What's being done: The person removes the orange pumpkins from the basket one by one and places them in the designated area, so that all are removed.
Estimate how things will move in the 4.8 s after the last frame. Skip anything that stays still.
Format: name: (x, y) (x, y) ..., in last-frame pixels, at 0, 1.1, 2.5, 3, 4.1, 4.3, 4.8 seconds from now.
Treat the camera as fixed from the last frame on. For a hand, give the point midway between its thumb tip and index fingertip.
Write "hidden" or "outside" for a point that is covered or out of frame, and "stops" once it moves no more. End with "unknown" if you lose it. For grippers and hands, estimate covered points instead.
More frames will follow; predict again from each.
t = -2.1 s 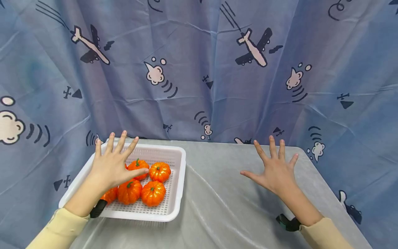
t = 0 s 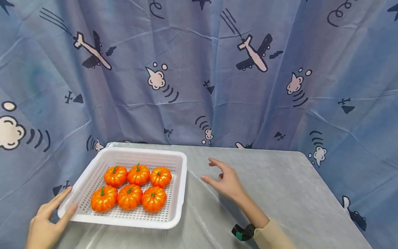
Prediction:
small orange pumpkin: (160, 178) (160, 178) (160, 178) (157, 176) (158, 173) (157, 169) (156, 164)
left hand: (83, 194) (87, 201) stops
right hand: (211, 167) (178, 152) (161, 166) (164, 179) (165, 176) (164, 170) (164, 162)

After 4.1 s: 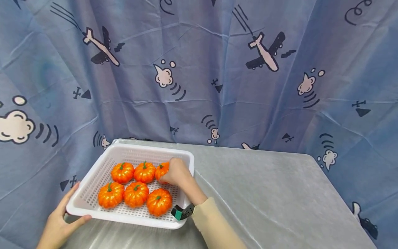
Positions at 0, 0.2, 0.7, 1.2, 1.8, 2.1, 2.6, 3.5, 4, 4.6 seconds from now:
small orange pumpkin: (164, 172) (163, 168) (162, 163) (172, 161) (192, 155) (202, 156) (212, 157) (216, 162) stops
right hand: (171, 175) (170, 169) (170, 161) (181, 158) (201, 154) (211, 155) (220, 155) (225, 160) (224, 159) (227, 156)

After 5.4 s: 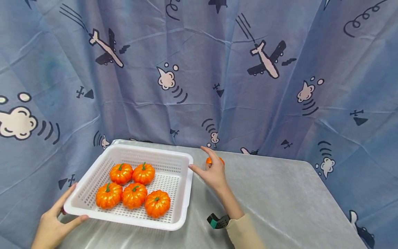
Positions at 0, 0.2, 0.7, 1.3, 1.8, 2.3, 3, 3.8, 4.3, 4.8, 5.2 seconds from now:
small orange pumpkin: (144, 174) (144, 174) (144, 174) (144, 174) (144, 174) (144, 174) (143, 175) (142, 173) (141, 167) (142, 167) (146, 162)
right hand: (202, 156) (193, 155) (176, 149) (160, 146) (157, 147) (151, 160) (153, 173) (152, 171) (151, 166) (151, 164) (156, 161)

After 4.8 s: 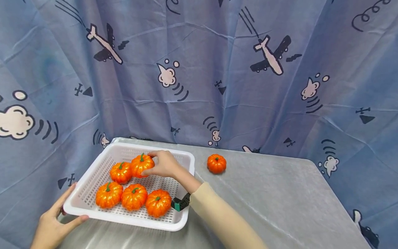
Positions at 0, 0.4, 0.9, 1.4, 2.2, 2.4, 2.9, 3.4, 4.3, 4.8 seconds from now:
small orange pumpkin: (142, 166) (147, 162) (160, 162) (182, 167) (213, 165) (216, 164) (236, 157) (239, 162) (236, 166) (237, 167)
right hand: (151, 164) (157, 160) (171, 160) (192, 166) (223, 166) (227, 164) (246, 156) (250, 162) (247, 166) (247, 166)

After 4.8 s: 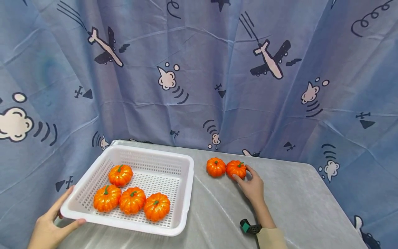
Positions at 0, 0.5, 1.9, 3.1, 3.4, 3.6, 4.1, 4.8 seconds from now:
right hand: (247, 170) (246, 170) (251, 163) (200, 149) (181, 149) (170, 149) (152, 152) (135, 153)

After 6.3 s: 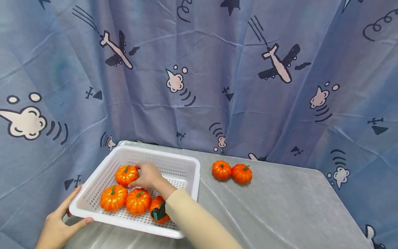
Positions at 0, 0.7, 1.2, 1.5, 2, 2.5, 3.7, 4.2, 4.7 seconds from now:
small orange pumpkin: (127, 176) (127, 176) (127, 176) (128, 175) (125, 173) (127, 170) (162, 171) (186, 173) (211, 176)
right hand: (140, 175) (139, 174) (138, 175) (139, 174) (136, 173) (139, 169) (174, 172) (197, 175) (223, 179)

